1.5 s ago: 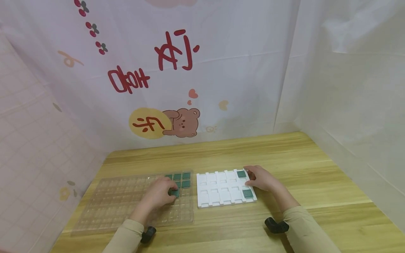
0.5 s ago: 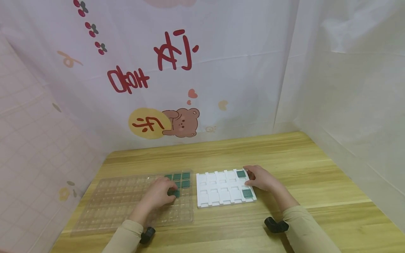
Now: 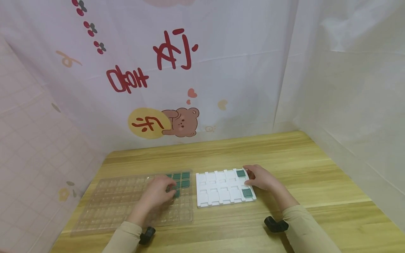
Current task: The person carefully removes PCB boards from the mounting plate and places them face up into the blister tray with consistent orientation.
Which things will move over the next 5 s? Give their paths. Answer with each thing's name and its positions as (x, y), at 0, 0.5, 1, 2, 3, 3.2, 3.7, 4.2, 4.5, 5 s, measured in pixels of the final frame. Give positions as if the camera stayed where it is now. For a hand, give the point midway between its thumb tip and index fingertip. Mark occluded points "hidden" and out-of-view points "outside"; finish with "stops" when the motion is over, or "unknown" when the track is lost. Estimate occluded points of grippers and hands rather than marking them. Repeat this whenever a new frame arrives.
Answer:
left hand: (175, 191) (180, 184) (191, 180) (220, 172) (241, 172) (242, 172) (242, 173) stops

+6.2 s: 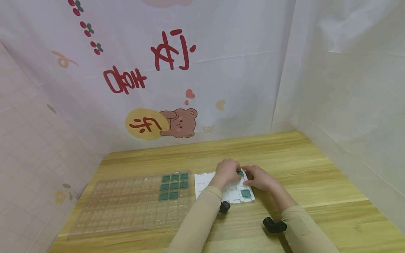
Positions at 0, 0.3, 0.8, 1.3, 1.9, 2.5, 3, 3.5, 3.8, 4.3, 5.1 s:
small green square PCB: (240, 174) (240, 173) (238, 174) (238, 177) (229, 180) (213, 182) (185, 186) (182, 190) stops
left hand: (241, 175) (241, 175) (240, 175) (240, 178) (230, 182) (214, 184) (188, 188) (184, 193) stops

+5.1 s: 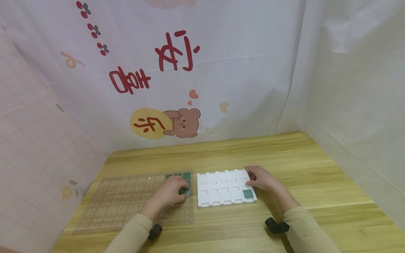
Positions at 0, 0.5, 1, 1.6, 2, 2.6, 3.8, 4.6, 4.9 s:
left hand: (187, 194) (186, 194) (184, 194) (180, 195) (181, 195) (180, 196) (181, 196) (181, 195) (179, 198)

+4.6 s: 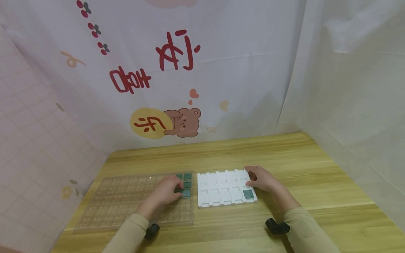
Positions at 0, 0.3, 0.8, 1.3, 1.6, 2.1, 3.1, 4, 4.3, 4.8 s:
left hand: (182, 195) (180, 197) (181, 195) (187, 187) (199, 185) (222, 186) (251, 193) (248, 197) (247, 197) (247, 192)

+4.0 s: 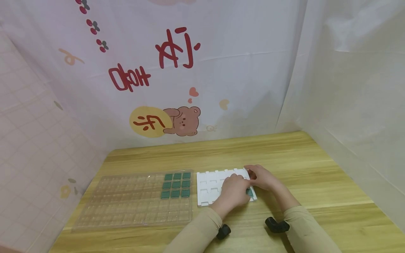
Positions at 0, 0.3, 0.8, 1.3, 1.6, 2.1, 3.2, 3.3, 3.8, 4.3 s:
small green square PCB: (249, 192) (249, 192) (246, 189) (229, 192) (215, 194) (184, 194) (164, 203) stops
left hand: (247, 196) (247, 196) (247, 192) (230, 195) (216, 197) (186, 195) (164, 205) stops

